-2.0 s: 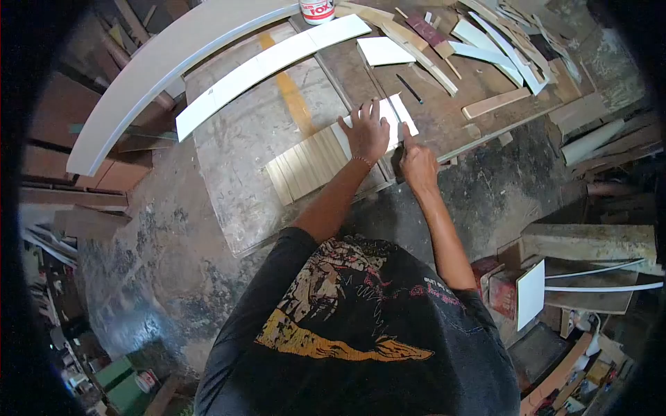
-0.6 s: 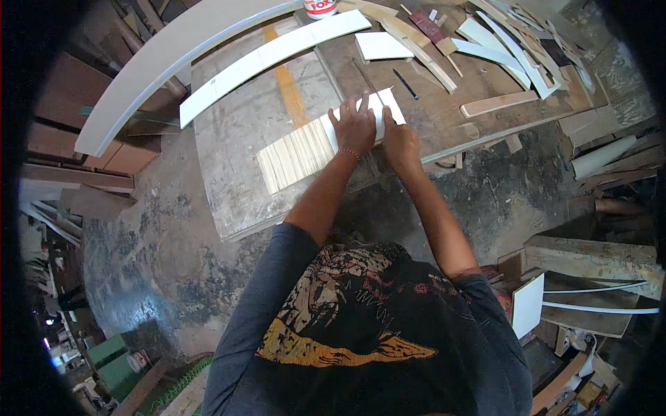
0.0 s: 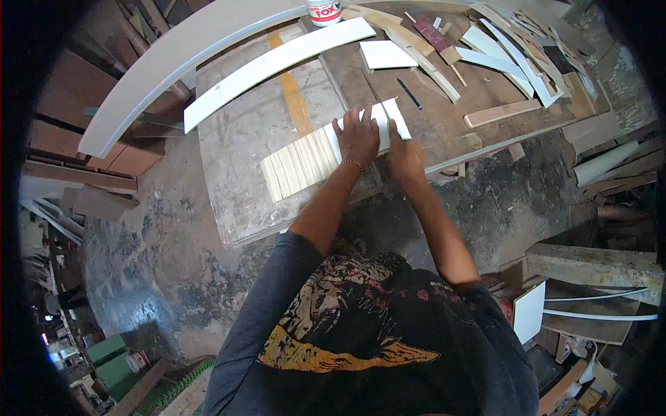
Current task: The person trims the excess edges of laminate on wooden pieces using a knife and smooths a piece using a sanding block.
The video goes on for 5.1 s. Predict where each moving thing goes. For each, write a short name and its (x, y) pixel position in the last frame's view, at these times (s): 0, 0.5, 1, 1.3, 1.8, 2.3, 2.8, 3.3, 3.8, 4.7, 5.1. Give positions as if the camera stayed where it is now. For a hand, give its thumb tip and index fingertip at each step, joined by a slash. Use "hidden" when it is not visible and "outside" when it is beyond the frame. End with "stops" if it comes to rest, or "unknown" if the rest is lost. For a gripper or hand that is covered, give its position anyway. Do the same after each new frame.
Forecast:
long-bladed knife with dark handle: (383, 107) (381, 105) (381, 103) (385, 111) (394, 106) (401, 99) (389, 114) (384, 114) (386, 115) (383, 112) (387, 109)
left hand: (373, 122)/(367, 106) (372, 120)/(367, 105) (373, 122)/(367, 105) (374, 120)/(366, 104) (376, 116)/(366, 108) (377, 110)/(366, 104) (375, 104)/(365, 103) (377, 105)/(363, 104) (378, 106)/(363, 106) (367, 103)/(363, 105) (372, 99)/(366, 103)
right hand: (394, 142)/(397, 120) (391, 141)/(395, 120) (395, 140)/(395, 116) (401, 158)/(399, 128) (401, 154)/(418, 130) (398, 143)/(414, 137) (404, 160)/(402, 130) (399, 163)/(399, 133) (398, 161)/(399, 132) (395, 136)/(394, 157) (398, 151)/(400, 123)

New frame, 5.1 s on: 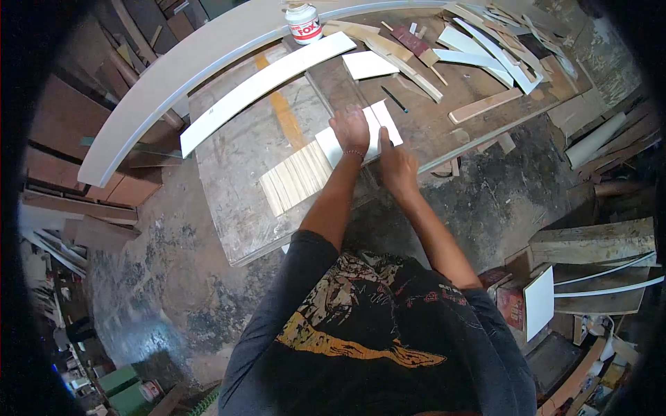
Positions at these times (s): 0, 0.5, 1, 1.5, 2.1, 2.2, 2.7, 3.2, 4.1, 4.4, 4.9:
long-bladed knife with dark handle: (374, 114) (376, 122) (380, 125) (375, 115) (378, 122) (381, 129) (380, 129) (379, 127) (378, 125) (372, 112) (372, 113)
left hand: (359, 108)/(354, 112) (355, 112)/(352, 114) (365, 111)/(361, 121) (362, 109)/(359, 123) stops
right hand: (389, 153)/(387, 126) (396, 167)/(390, 138) (393, 168)/(395, 140) (382, 151)/(388, 126) (391, 158)/(392, 133) (394, 170)/(393, 145) (394, 168)/(394, 144) (392, 165)/(392, 142) (391, 165)/(391, 141) (381, 139)/(382, 118) (382, 141)/(382, 119)

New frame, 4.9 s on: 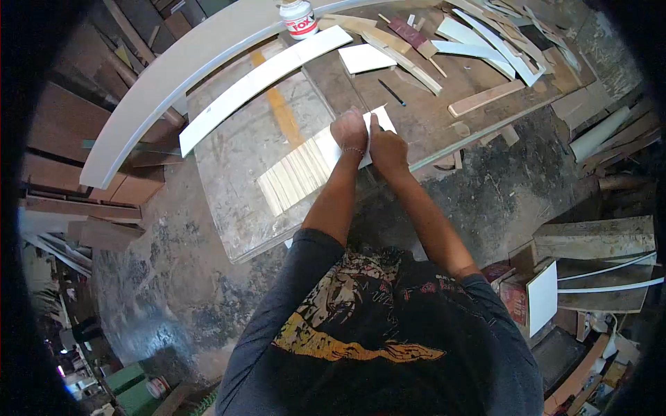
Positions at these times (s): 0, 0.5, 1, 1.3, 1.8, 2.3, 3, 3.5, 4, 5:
long-bladed knife with dark handle: (367, 108) (370, 114) (371, 115) (365, 110) (363, 107) (360, 106) (351, 102) (354, 101) (366, 102) (362, 118)
white laminated rectangular wooden piece: (357, 139) (358, 139) (359, 139) (357, 138) (355, 137) (352, 135) (345, 131) (347, 137) stops
left hand: (354, 107)/(355, 122) (354, 109)/(355, 122) (353, 108)/(355, 121) (351, 108)/(352, 122) (350, 106)/(349, 120) (347, 104)/(348, 116) (341, 100)/(342, 112) (347, 108)/(346, 118) (350, 108)/(346, 115) (359, 128)/(350, 113)
right hand: (379, 136)/(378, 114) (383, 147)/(382, 121) (384, 148)/(385, 125) (383, 138)/(376, 117) (383, 138)/(374, 115) (377, 124)/(370, 116) (365, 119)/(363, 111) (374, 121)/(375, 119) (379, 137)/(392, 117) (384, 161)/(378, 133)

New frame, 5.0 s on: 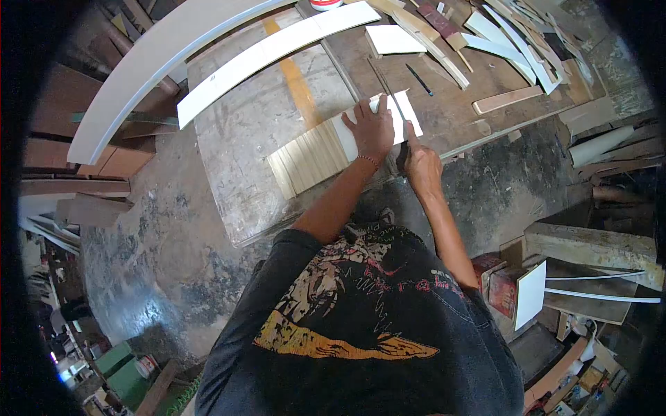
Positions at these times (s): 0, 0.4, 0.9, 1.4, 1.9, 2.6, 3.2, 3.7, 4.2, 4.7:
right hand: (412, 153)/(411, 123) (416, 153)/(413, 125) (414, 151)/(413, 126) (415, 159)/(414, 132) (409, 154)/(412, 129) (412, 145)/(411, 118) (410, 154)/(412, 127) (409, 136)/(410, 111) stops

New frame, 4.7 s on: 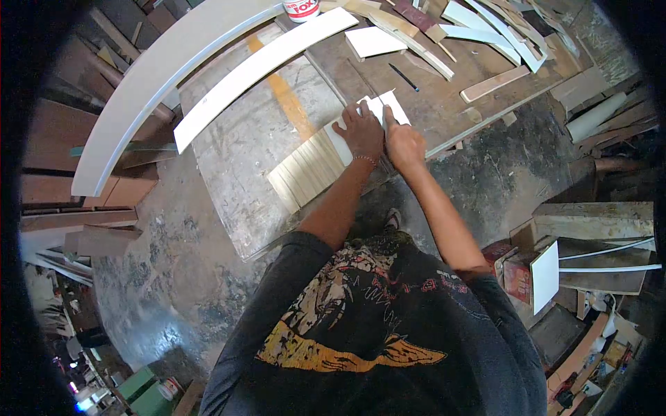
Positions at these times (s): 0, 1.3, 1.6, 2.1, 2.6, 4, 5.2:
long-bladed knife with dark handle: (379, 98) (380, 103) (384, 106) (383, 104) (394, 107) (386, 110) (385, 105)
left hand: (371, 116)/(361, 104) (368, 117)/(357, 107) (367, 114)/(357, 104) (367, 112)/(357, 104) (371, 111)/(359, 101) (377, 112)/(360, 100) (365, 98)/(359, 100)
right hand: (398, 130)/(394, 108) (406, 142)/(401, 118) (407, 142)/(397, 118) (404, 129)/(400, 121) (418, 141)/(416, 118) (410, 155)/(405, 125) (402, 141)/(395, 114)

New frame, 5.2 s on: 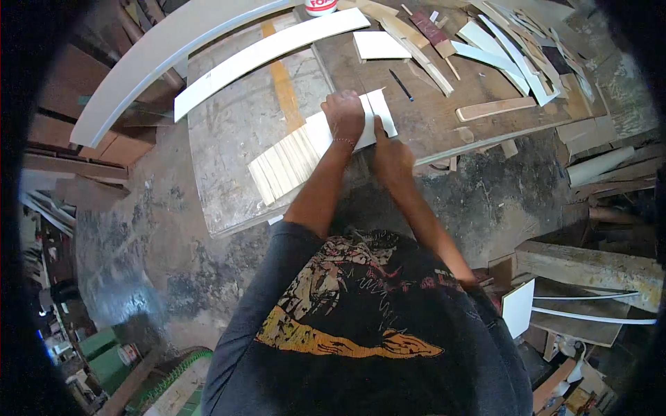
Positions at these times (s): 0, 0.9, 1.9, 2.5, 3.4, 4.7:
white laminated rectangular wooden piece: (352, 122) (356, 130) (357, 137) (357, 126) stops
left hand: (355, 97)/(350, 99) (357, 94)/(355, 112) (361, 99)/(357, 114) (353, 92)/(352, 107) stops
right hand: (382, 146)/(380, 117) (387, 160)/(388, 132) (385, 149)/(387, 122) (382, 139)/(380, 111) (383, 135)/(380, 110) (381, 142)/(380, 113)

